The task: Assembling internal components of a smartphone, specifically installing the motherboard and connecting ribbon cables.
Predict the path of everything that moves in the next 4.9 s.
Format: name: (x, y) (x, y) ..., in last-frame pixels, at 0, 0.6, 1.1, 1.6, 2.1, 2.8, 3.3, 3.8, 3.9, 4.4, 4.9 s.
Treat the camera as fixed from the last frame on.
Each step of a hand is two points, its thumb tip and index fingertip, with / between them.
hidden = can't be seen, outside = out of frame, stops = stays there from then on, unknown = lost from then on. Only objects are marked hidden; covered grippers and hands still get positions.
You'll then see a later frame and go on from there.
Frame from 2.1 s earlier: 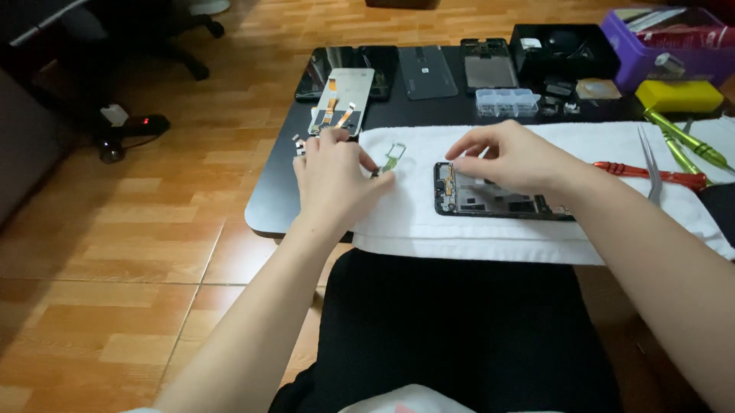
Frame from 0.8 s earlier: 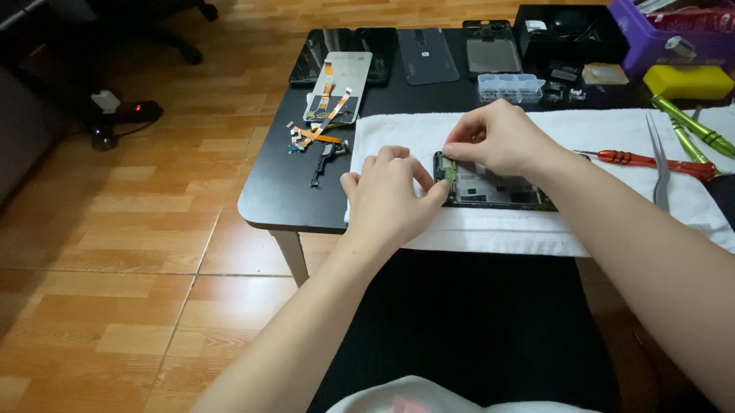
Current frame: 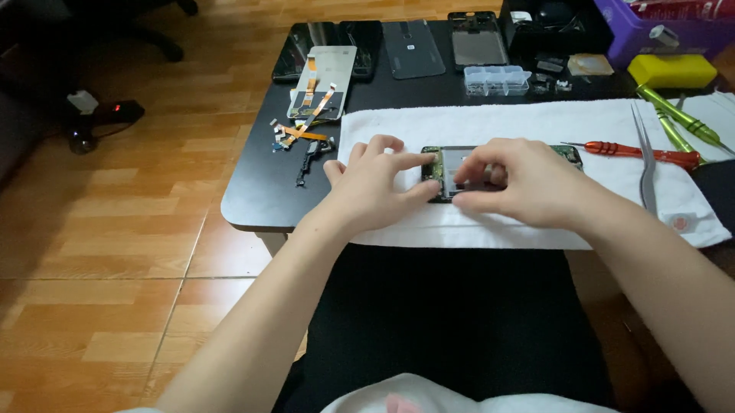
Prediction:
left hand: (437, 187)/(430, 162) (439, 197)/(434, 153) (437, 200)/(435, 135) (436, 197)/(427, 131) (434, 196)/(434, 142) (430, 185)/(434, 145) (426, 193)/(432, 149) (429, 192)/(431, 160) stops
right hand: (461, 203)/(463, 182) (457, 199)/(451, 164) (456, 193)/(446, 163) (453, 175)/(443, 167) (458, 176)/(450, 173) (450, 171)/(443, 168) (461, 173)/(449, 168) (464, 184)/(441, 177) (456, 188)/(446, 187) (461, 182)/(442, 186) (461, 175)/(441, 172)

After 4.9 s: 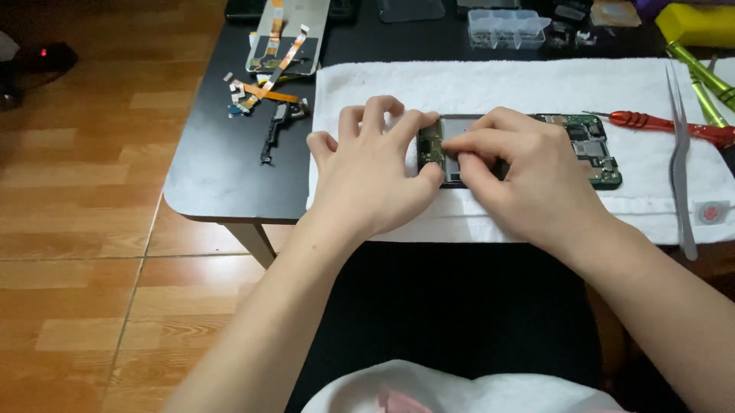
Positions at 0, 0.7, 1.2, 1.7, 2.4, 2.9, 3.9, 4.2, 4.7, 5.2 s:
left hand: (431, 165)/(433, 127) (430, 168)/(435, 126) (427, 170)/(434, 128) (426, 173)/(427, 136) (427, 128)/(426, 121) (418, 122)/(427, 123) (433, 118)/(448, 106) (443, 108)/(458, 74) (429, 130)/(430, 119) (437, 126)/(438, 112)
right hand: (467, 151)/(441, 146) (452, 162)/(436, 151) (450, 147)/(451, 147) (453, 148)/(452, 152) (442, 150)/(443, 126) (445, 156)/(439, 145) (445, 155)/(440, 144) (449, 153)/(442, 146) stops

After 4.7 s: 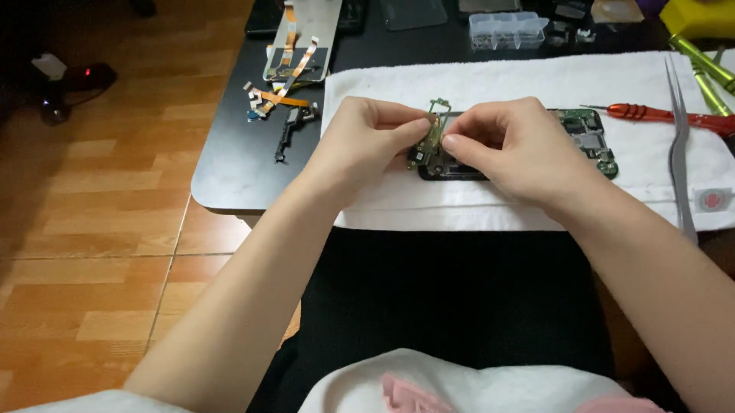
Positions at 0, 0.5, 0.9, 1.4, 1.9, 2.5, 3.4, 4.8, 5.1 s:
left hand: (429, 126)/(432, 117) (435, 121)/(438, 109) (433, 126)/(443, 126) (436, 133)/(444, 131) (437, 136)/(447, 130) (430, 128)/(438, 122) (433, 132)/(442, 125) (417, 135)/(428, 130) (420, 133)/(429, 129)
right hand: (451, 143)/(440, 140) (448, 143)/(437, 141) (445, 142)/(441, 154) (445, 152)/(444, 156) (444, 149)/(440, 157) (444, 144)/(440, 152) (442, 141)/(443, 151) (441, 151)/(441, 142) (441, 144)/(439, 140)

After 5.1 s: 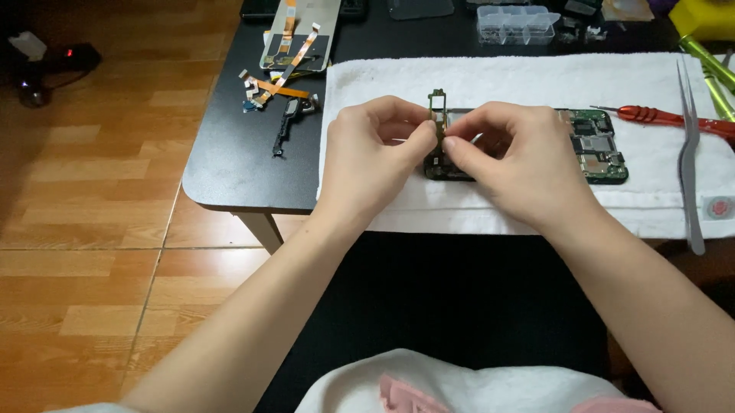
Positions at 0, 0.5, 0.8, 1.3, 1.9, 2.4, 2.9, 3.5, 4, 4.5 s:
small green circuit board: (439, 132) (439, 133) (441, 131) (443, 129) (414, 120) (414, 127) (445, 136) (457, 128) stops
thin black antenna cable: hidden hidden hidden hidden (460, 203) (477, 195) (497, 186) (502, 186) (513, 190) (512, 191)
left hand: (428, 131)/(436, 126) (428, 131)/(439, 130) (426, 130)/(437, 129) (431, 121)/(442, 113) (396, 107)/(392, 104) (397, 112)/(391, 120) (431, 131)/(442, 126) (439, 126)/(452, 121) (439, 131)/(453, 122) (452, 130)/(456, 127)
right hand: (449, 143)/(446, 138) (448, 139)/(444, 142) (451, 137)/(448, 144) (448, 134)/(445, 145) (448, 174)/(450, 179) (440, 171)/(439, 177) (461, 135)/(463, 114) (472, 128)/(490, 101) (467, 128)/(476, 113) (466, 131)/(469, 126)

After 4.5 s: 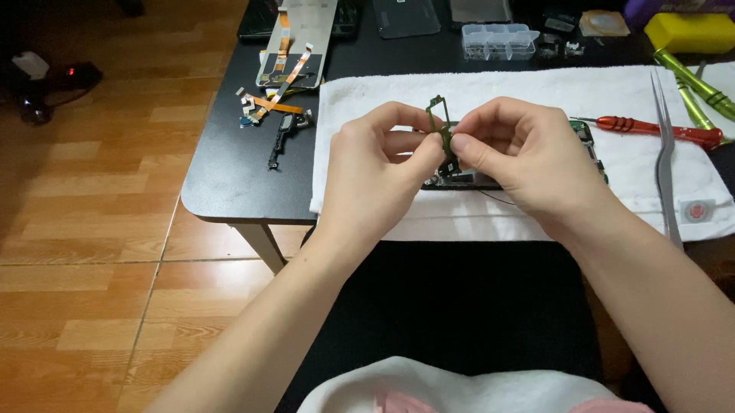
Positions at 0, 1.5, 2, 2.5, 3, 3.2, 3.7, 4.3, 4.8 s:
left hand: (436, 143)/(440, 139) (444, 138)/(438, 132) (432, 134)/(425, 138) (434, 134)/(425, 138) (429, 134)/(421, 140) (430, 135)/(420, 137) (436, 137)/(431, 133) (429, 133)/(414, 120) (437, 139)/(440, 124)
right hand: (451, 143)/(454, 138) (451, 132)/(452, 125) (448, 130)/(450, 130) (445, 134)/(453, 128) (446, 131)/(441, 134) (444, 128)/(443, 129) (444, 139)/(445, 126) (447, 134)/(454, 134) (448, 133)/(447, 134)

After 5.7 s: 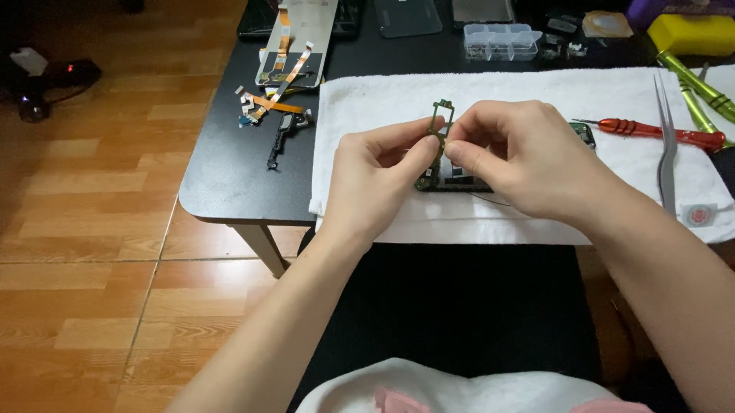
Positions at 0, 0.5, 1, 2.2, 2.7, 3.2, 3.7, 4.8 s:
small green circuit board: (439, 140) (439, 140) (439, 139) (381, 162) (408, 242) (409, 245) (420, 239) (403, 247)
thin black antenna cable: (489, 201) (487, 200) (490, 195) (439, 230) (556, 204) (559, 208) hidden (518, 231)
left hand: (435, 143)/(445, 122) (434, 143)/(444, 125) (435, 145)/(443, 127) (373, 156)/(372, 154) (397, 242)/(377, 217) (396, 243)/(378, 219) (406, 240)/(388, 215) (395, 237)/(387, 216)
right hand: (450, 148)/(451, 160) (447, 148)/(447, 159) (447, 148)/(443, 154) (440, 220)/(442, 197) (441, 225)/(446, 226) (439, 223)/(444, 226) (463, 213)/(457, 216) (440, 253)/(441, 244)

